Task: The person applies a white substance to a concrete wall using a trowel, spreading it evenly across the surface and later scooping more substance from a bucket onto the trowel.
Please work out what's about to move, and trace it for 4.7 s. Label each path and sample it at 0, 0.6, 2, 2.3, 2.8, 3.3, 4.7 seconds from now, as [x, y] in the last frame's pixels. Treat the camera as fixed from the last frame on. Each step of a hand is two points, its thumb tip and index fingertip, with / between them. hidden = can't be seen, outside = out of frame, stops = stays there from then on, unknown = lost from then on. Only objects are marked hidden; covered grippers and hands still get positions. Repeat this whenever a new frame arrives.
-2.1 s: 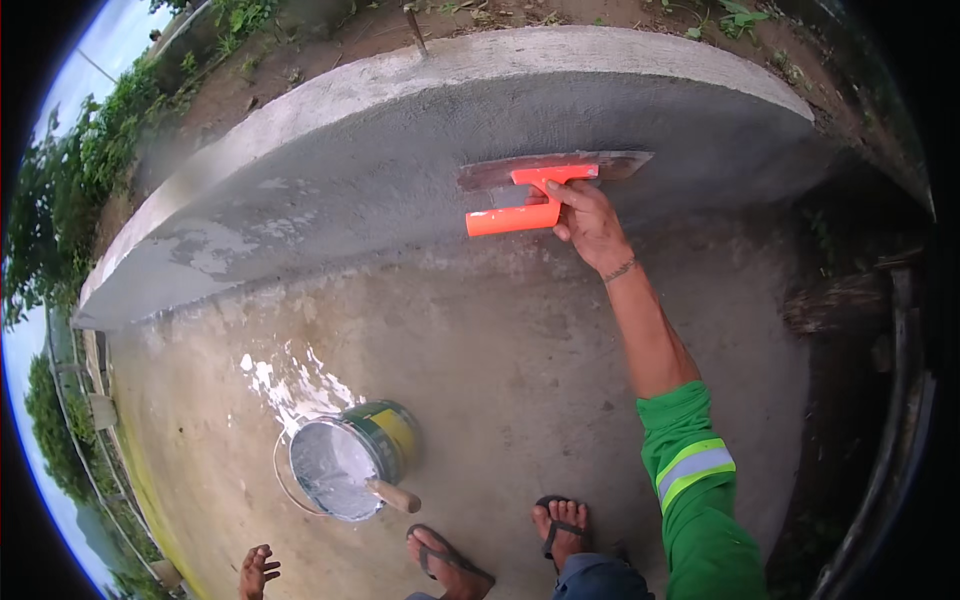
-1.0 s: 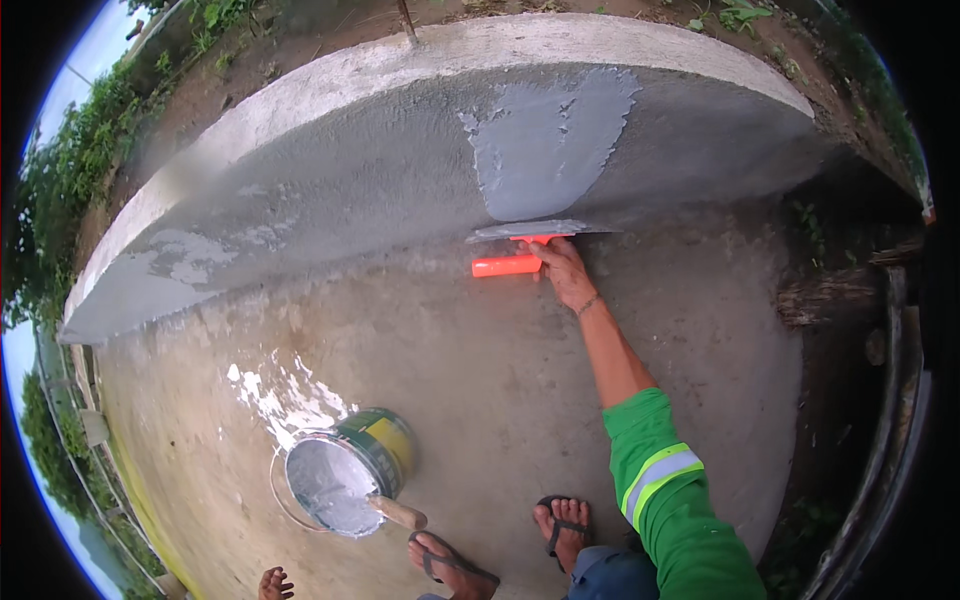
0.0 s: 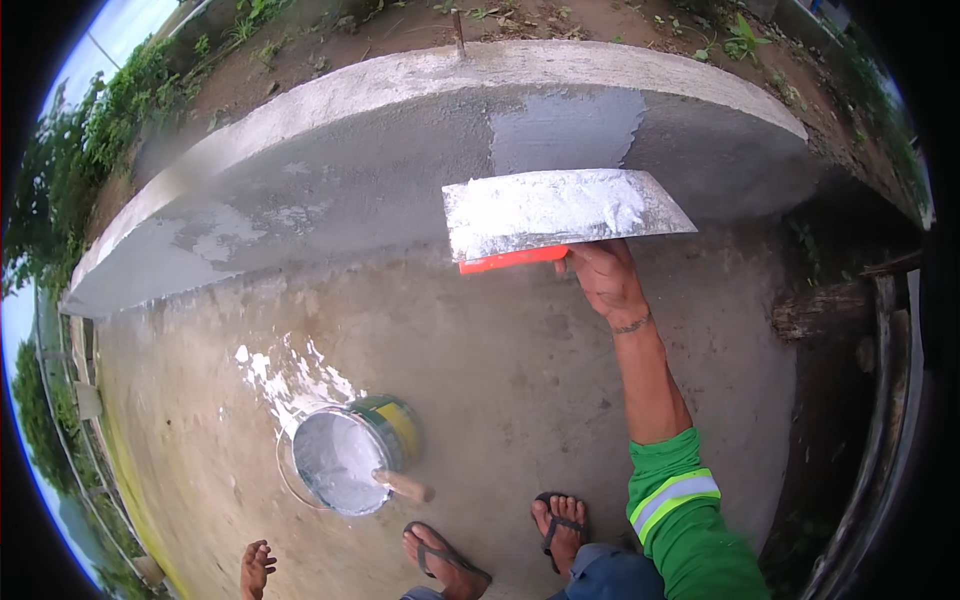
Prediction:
steel trowel with orange handle: [558, 217] [511, 227] [511, 224] [512, 133] [574, 245] [565, 237] [562, 230]
right hand: [571, 236]/[564, 214] [507, 232]/[500, 233] [506, 229]/[497, 229] [516, 133]/[497, 140] [577, 250]/[569, 243] [564, 238]/[555, 236] [561, 232]/[550, 234]

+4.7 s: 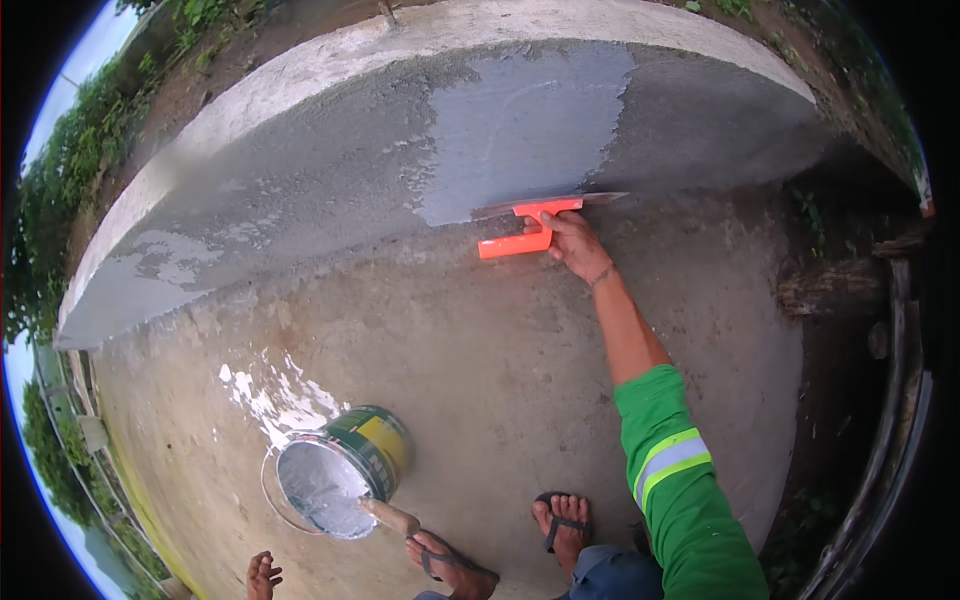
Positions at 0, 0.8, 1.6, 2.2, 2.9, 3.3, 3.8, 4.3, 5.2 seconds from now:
steel trowel with orange handle: [546, 210] [510, 233] [538, 55] [505, 85] [525, 89] [374, 179] [508, 235] [507, 219] [589, 192]
left hand: [265, 564]/[264, 555] [260, 559]/[263, 553] [261, 554]/[264, 547] [261, 562]/[261, 552] [255, 551]/[258, 543] [251, 543]/[254, 532] [258, 552]/[261, 545] [261, 557]/[264, 550] [254, 546]/[257, 537]
right hand: [545, 213]/[533, 215] [504, 238]/[496, 236] [557, 54]/[517, 62] [548, 109]/[535, 90] [527, 131]/[552, 123] [377, 226]/[392, 206] [507, 243]/[499, 234] [502, 226]/[493, 216] [604, 220]/[594, 184]

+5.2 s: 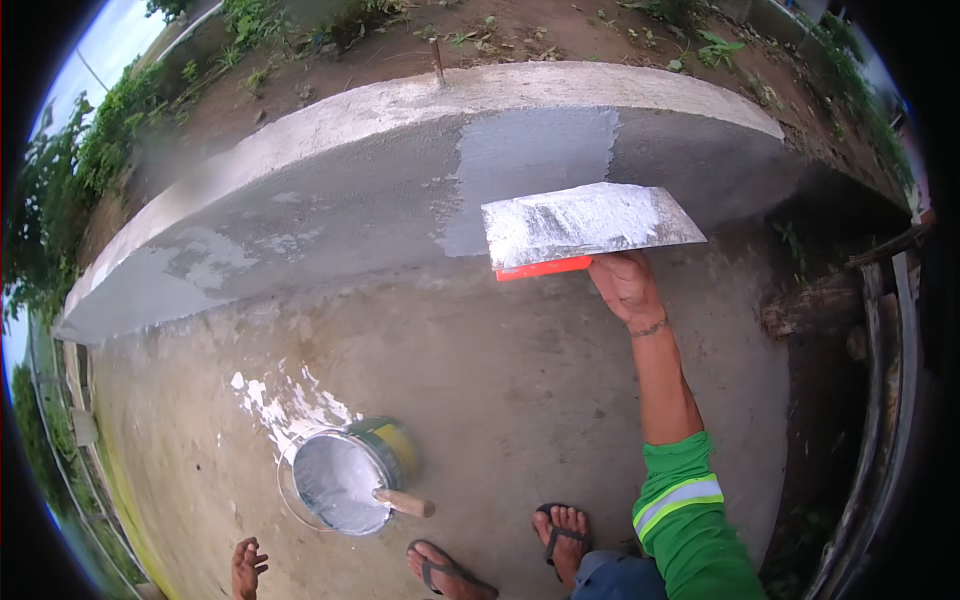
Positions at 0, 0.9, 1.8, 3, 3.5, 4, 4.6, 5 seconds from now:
steel trowel with orange handle: [585, 226] [571, 255] [654, 89] [508, 235] [520, 265] [515, 234] [538, 152] [558, 264]
left hand: [252, 548]/[255, 541] [256, 559]/[254, 552] [250, 554]/[250, 544] [258, 563]/[260, 559] [256, 554]/[259, 550] [258, 564]/[260, 560] unknown
right hand: [597, 249]/[589, 220] [570, 257]/[560, 248] [671, 100]/[639, 92] [507, 240]/[496, 239] [515, 267]/[506, 257] [514, 237]/[505, 233] [553, 160]/[531, 155] [558, 269]/[551, 265]

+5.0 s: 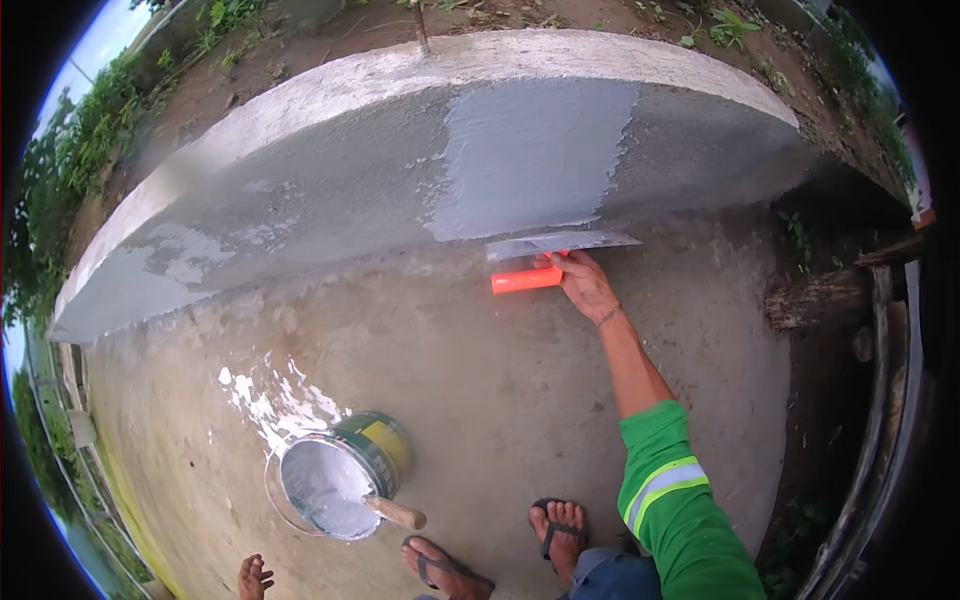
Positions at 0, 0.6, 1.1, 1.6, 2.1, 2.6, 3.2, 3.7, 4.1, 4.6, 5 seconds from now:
steel trowel with orange handle: [557, 249] [570, 187] [573, 153] [493, 248] [495, 164] [596, 127] [660, 143] [663, 210] [726, 114] [636, 114] [643, 136]
left hand: [257, 562]/[255, 556] [254, 566]/[253, 558] [251, 560]/[250, 553] [259, 571]/[258, 565] [255, 570]/[256, 563] [243, 559]/[246, 552] [245, 556]/[242, 546] [240, 543]/[237, 532] [217, 532]/[218, 525] [231, 547]/[228, 541] [231, 550]/[229, 543]
right hand: [556, 255]/[549, 250] [571, 192]/[554, 189] [585, 164]/[560, 151] [488, 253]/[479, 246] [495, 170]/[480, 171] [614, 137]/[580, 124] [688, 156]/[688, 147] [682, 225]/[687, 211] [722, 138]/[733, 134] [640, 141]/[653, 146] [672, 155]/[672, 146]

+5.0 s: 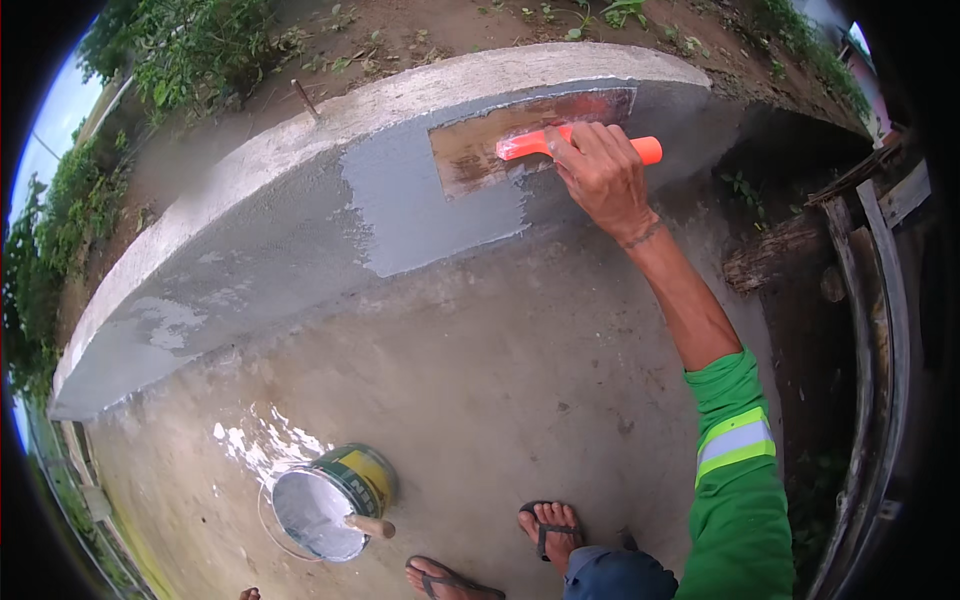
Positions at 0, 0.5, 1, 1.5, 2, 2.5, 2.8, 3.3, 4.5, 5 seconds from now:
steel trowel with orange handle: [534, 141] [629, 125] [291, 225] [501, 130] [306, 234] [487, 280] [466, 267] [458, 241] [426, 277] [354, 146]
left hand: [251, 591]/[250, 586] outside [253, 597]/[251, 587] outside [257, 590]/[261, 586] outside/[268, 598] outside outside outside outside
right hand: [569, 152]/[564, 143] [618, 144]/[628, 137] [329, 254]/[341, 230] [500, 164]/[516, 149] [347, 266]/[351, 239] [486, 289]/[481, 277] [465, 278]/[459, 269] [457, 246]/[450, 236] [419, 281]/[414, 277] [353, 152]/[345, 156]

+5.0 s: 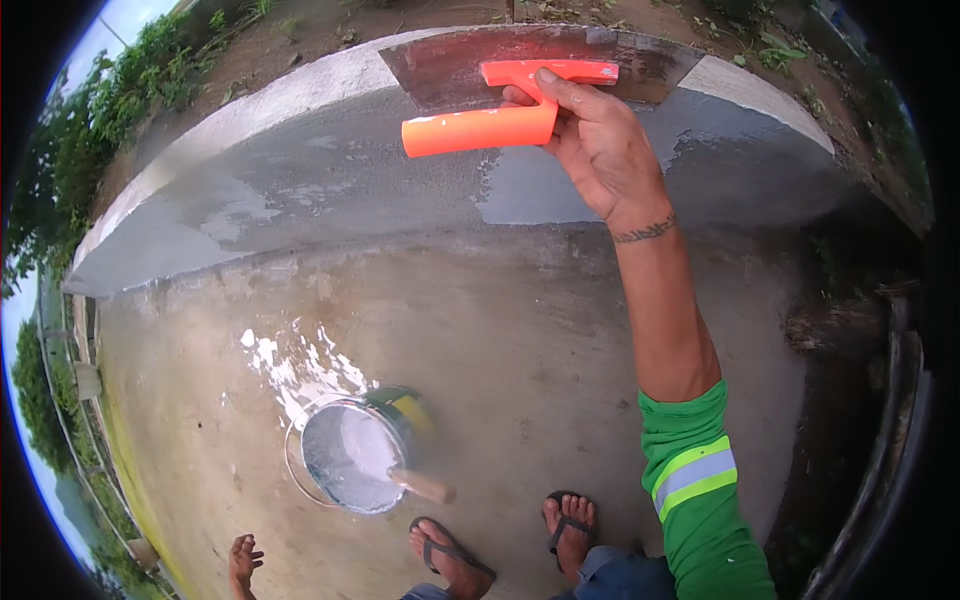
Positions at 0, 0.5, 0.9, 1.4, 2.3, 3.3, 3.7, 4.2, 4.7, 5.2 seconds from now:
steel trowel with orange handle: [543, 75] [615, 246] [610, 222] [669, 101] [723, 303] [716, 341] [707, 317] [702, 318] [714, 325] [694, 315]
left hand: [250, 540]/[253, 537] [254, 540]/[258, 540] [250, 550]/[250, 544] [244, 536]/[242, 526] [584, 302]/[581, 258] [578, 258]/[587, 219] [592, 282]/[591, 246] [582, 256]/[598, 215] [568, 259]/[577, 227] [557, 255]/[581, 221]
right hand: [546, 80]/[523, 83] [619, 245]/[612, 236] [607, 225]/[600, 220] [684, 109]/[660, 104] [727, 307]/[728, 297] [715, 344]/[716, 338] [708, 323]/[706, 316] [702, 324]/[701, 313] [713, 331]/[712, 320] [696, 322]/[692, 309]

